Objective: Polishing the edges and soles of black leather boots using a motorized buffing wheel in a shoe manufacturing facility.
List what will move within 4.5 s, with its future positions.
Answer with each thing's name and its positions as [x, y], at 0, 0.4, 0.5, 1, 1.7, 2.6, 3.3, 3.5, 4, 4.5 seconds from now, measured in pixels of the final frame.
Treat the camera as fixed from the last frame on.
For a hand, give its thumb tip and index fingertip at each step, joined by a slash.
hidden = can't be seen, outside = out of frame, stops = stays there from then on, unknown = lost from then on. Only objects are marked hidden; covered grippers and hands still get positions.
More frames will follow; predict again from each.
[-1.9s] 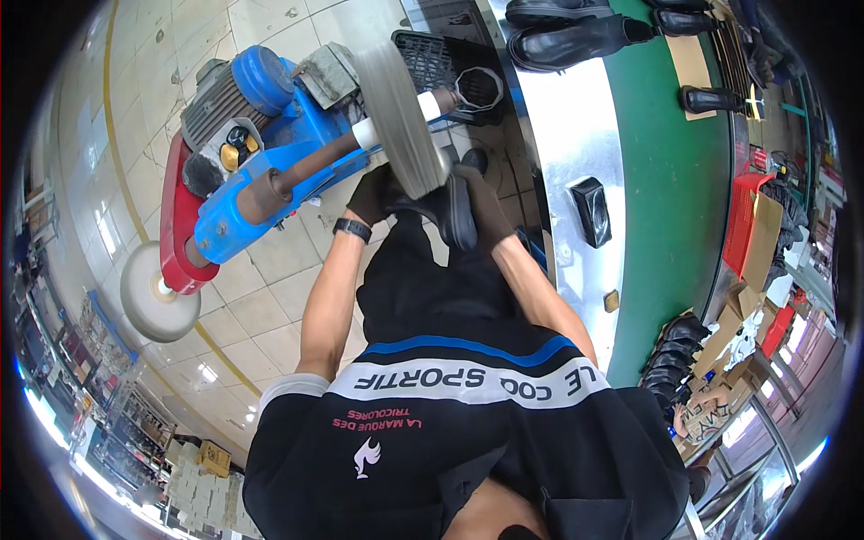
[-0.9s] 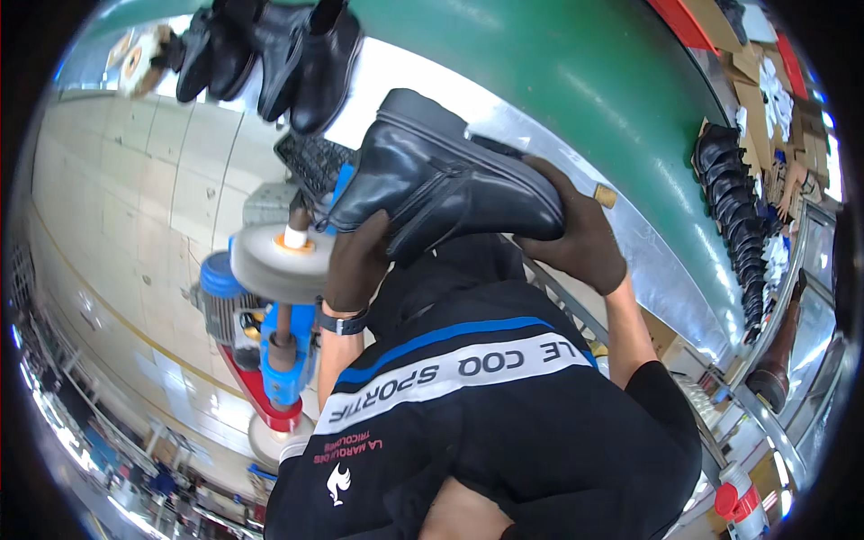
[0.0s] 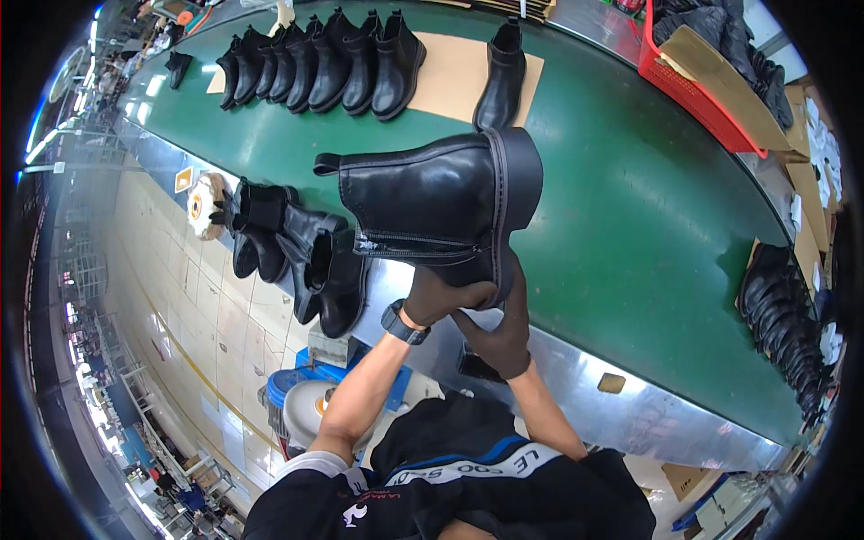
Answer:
black leather ankle boot: [439, 209] [451, 50] [446, 51] [454, 73] stops
black leather ankle boot: [397, 70] [397, 70] [397, 70] [397, 70] [371, 374] [297, 526] [328, 508] [328, 508] [328, 508] [325, 498]
black polishing wax block: [478, 364] [478, 364] [478, 364] [478, 364] [478, 364] [478, 364] [478, 364] [478, 364] [478, 364] [488, 348]
left hand: [489, 295]/[476, 239] [469, 92]/[440, 68] [455, 86]/[429, 68] [391, 63]/[370, 34] [326, 338]/[317, 327] [282, 519]/[279, 518] [307, 504]/[305, 505] [309, 504]/[307, 505] [306, 502]/[304, 504] [302, 508]/[300, 505]
right hand: [463, 310]/[507, 259] [511, 357]/[532, 331] [514, 365]/[533, 342] [536, 389]/[557, 368] [478, 282]/[483, 228] [526, 434]/[528, 420] [547, 463]/[548, 448] [461, 481]/[451, 470] [420, 481]/[408, 470] [509, 353]/[518, 325]

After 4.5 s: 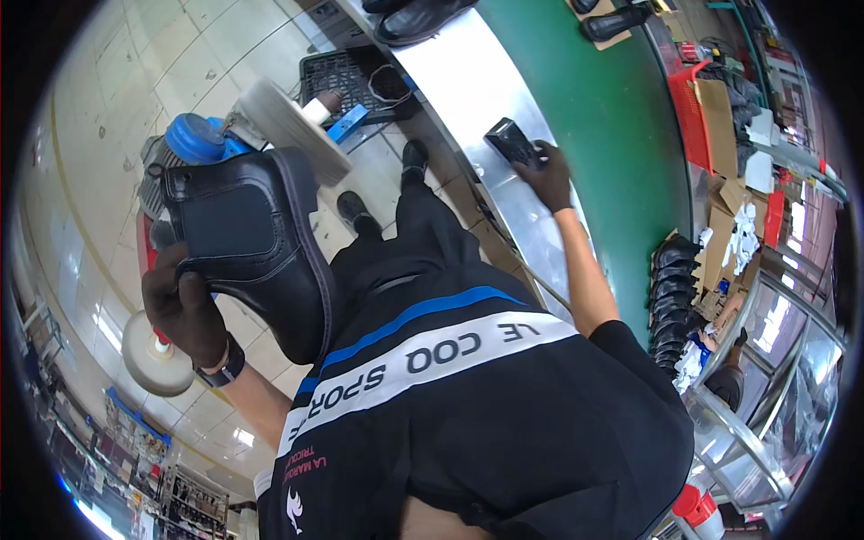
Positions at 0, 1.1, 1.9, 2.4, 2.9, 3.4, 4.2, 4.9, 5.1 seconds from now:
black leather ankle boot: [257, 243] [260, 244] [259, 243] [324, 222] [435, 216] [431, 192] [358, 202] [386, 190] [361, 199]
black polishing wax block: [514, 144] hidden hidden [503, 123] [500, 127] stops
left hand: [191, 269]/[182, 269] [161, 225]/[172, 222] [163, 248]/[168, 243] [311, 282]/[277, 287] [438, 160]/[438, 144] [377, 177]/[387, 170] [385, 172]/[389, 166] [310, 184]/[320, 185] [272, 186]/[286, 182]
right hand: [512, 168]/[531, 148] [390, 209]/[393, 166] [384, 210]/[391, 162] [496, 147]/[513, 132] [510, 216]/[467, 171] [456, 233]/[444, 216] [368, 231]/[333, 200] [389, 195]/[372, 197] [395, 175]/[372, 187]

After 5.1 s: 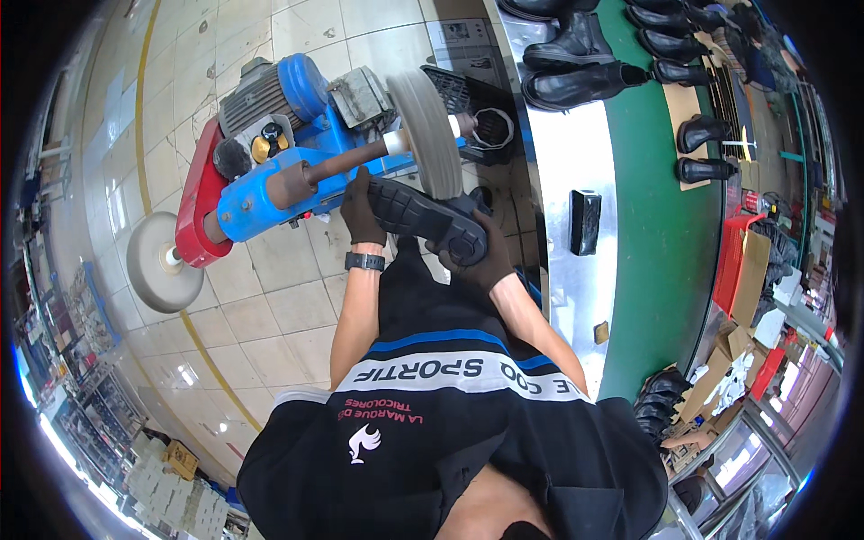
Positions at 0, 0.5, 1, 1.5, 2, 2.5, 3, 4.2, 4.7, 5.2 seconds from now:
black leather ankle boot: [432, 223] [453, 226] [482, 247] [455, 234] [451, 253] [457, 248] [464, 238] [416, 210] [627, 206] [686, 113]
left hand: [362, 171]/[374, 173] [490, 176]/[473, 165] [463, 283]/[466, 259] [405, 192]/[423, 195] [432, 250]/[435, 222] [437, 221]/[451, 218] [431, 218]/[422, 216] [394, 210]/[401, 202] [499, 214]/[513, 197] [505, 188]/[493, 178]
right hand: [478, 217]/[449, 217] [442, 244]/[435, 229] [482, 226]/[458, 227] [466, 210]/[438, 214] [493, 251]/[457, 259] [487, 282]/[486, 236] [475, 288]/[497, 229] [465, 179]/[432, 185] [647, 242]/[640, 234] [671, 115]/[664, 110]

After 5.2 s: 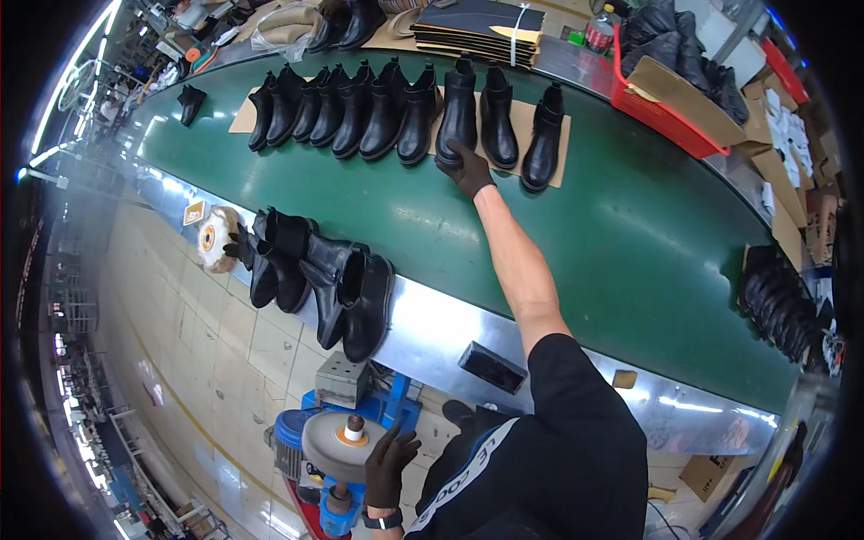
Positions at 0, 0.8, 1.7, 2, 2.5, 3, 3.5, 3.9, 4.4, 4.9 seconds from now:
black leather ankle boot: [498, 124] [527, 117] [528, 144] stops
black leather ankle boot: [456, 115] [459, 123] [487, 113] [487, 130] stops
black leather ankle boot: [417, 119] [417, 119] [417, 119] [427, 124] [431, 286] [428, 461] [450, 449] [442, 450] [412, 469] [442, 436]
left hand: [396, 445]/[398, 429] [416, 429]/[416, 419] [422, 443]/[425, 432] [422, 442]/[423, 432] [403, 366]/[393, 329] [404, 451]/[381, 434] [387, 433]/[402, 409] [390, 426]/[407, 406] [407, 440]/[419, 424] [405, 424]/[410, 412]
right hand: [451, 142]/[449, 143] [510, 137]/[543, 131] [453, 115]/[484, 96] [412, 127]/[457, 121] [454, 347]/[433, 318] [511, 444]/[473, 417] [472, 454]/[466, 446] [447, 473]/[446, 451] [436, 477]/[410, 453] [436, 440]/[435, 439]

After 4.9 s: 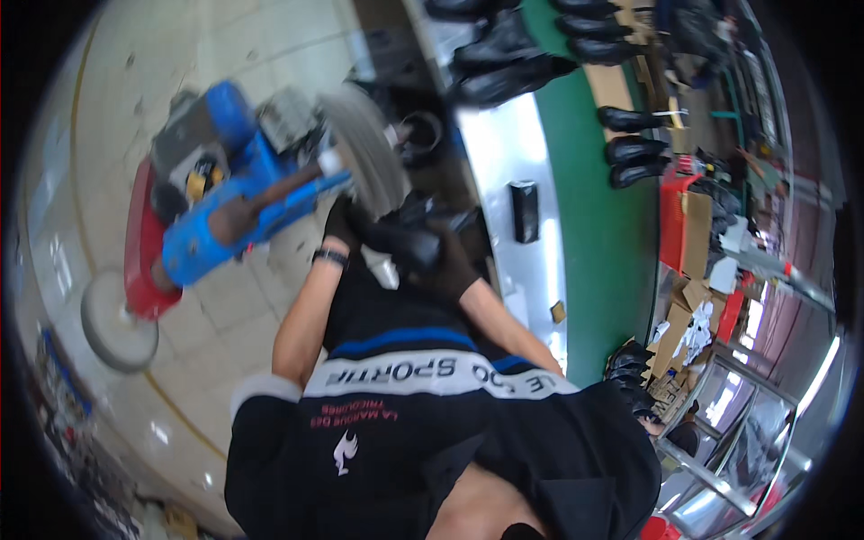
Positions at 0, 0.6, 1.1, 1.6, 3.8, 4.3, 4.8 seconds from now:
black leather ankle boot: [408, 236] [374, 234] [420, 256] [394, 238] [416, 249] [368, 222] [513, 260]
left hand: [341, 205]/[353, 198] [364, 181]/[347, 176] [405, 277]/[404, 253] [349, 198]/[372, 200] [364, 208]/[392, 205] [343, 220]/[344, 214] [438, 251]/[452, 232]
right hand: [421, 231]/[401, 233] [393, 268]/[391, 238] [423, 233]/[396, 240] [399, 229]/[376, 244] [443, 241]/[438, 217] [401, 195]/[386, 204] [562, 267]/[554, 256]

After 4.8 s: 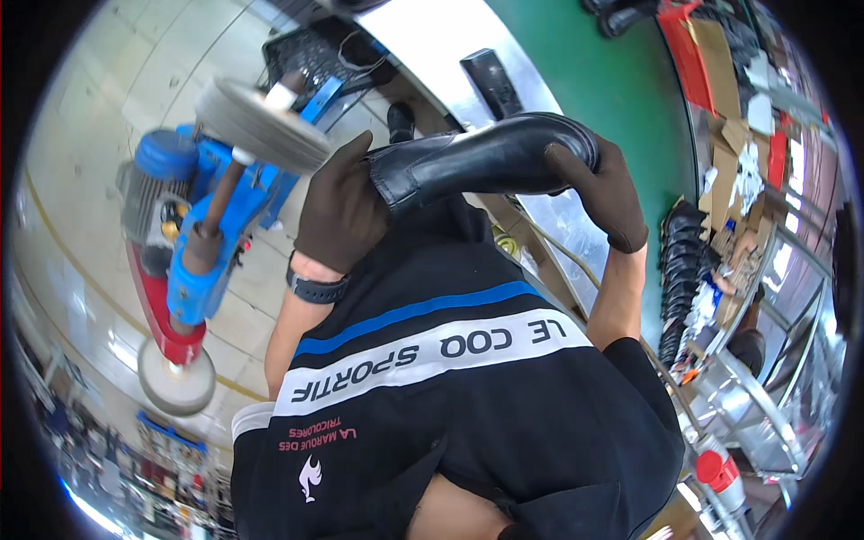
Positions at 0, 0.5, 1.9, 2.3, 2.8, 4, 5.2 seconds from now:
black leather ankle boot: [479, 159] [523, 128] [529, 31] [497, 13] outside stops
black leather ankle boot: outside outside outside outside outside outside [489, 78]
left hand: [387, 181]/[393, 154] [521, 58]/[492, 71] outside unknown
right hand: [546, 152]/[539, 135] [628, 120]/[596, 136] [601, 75]/[595, 100] [590, 52]/[560, 49] outside outside [579, 83]/outside

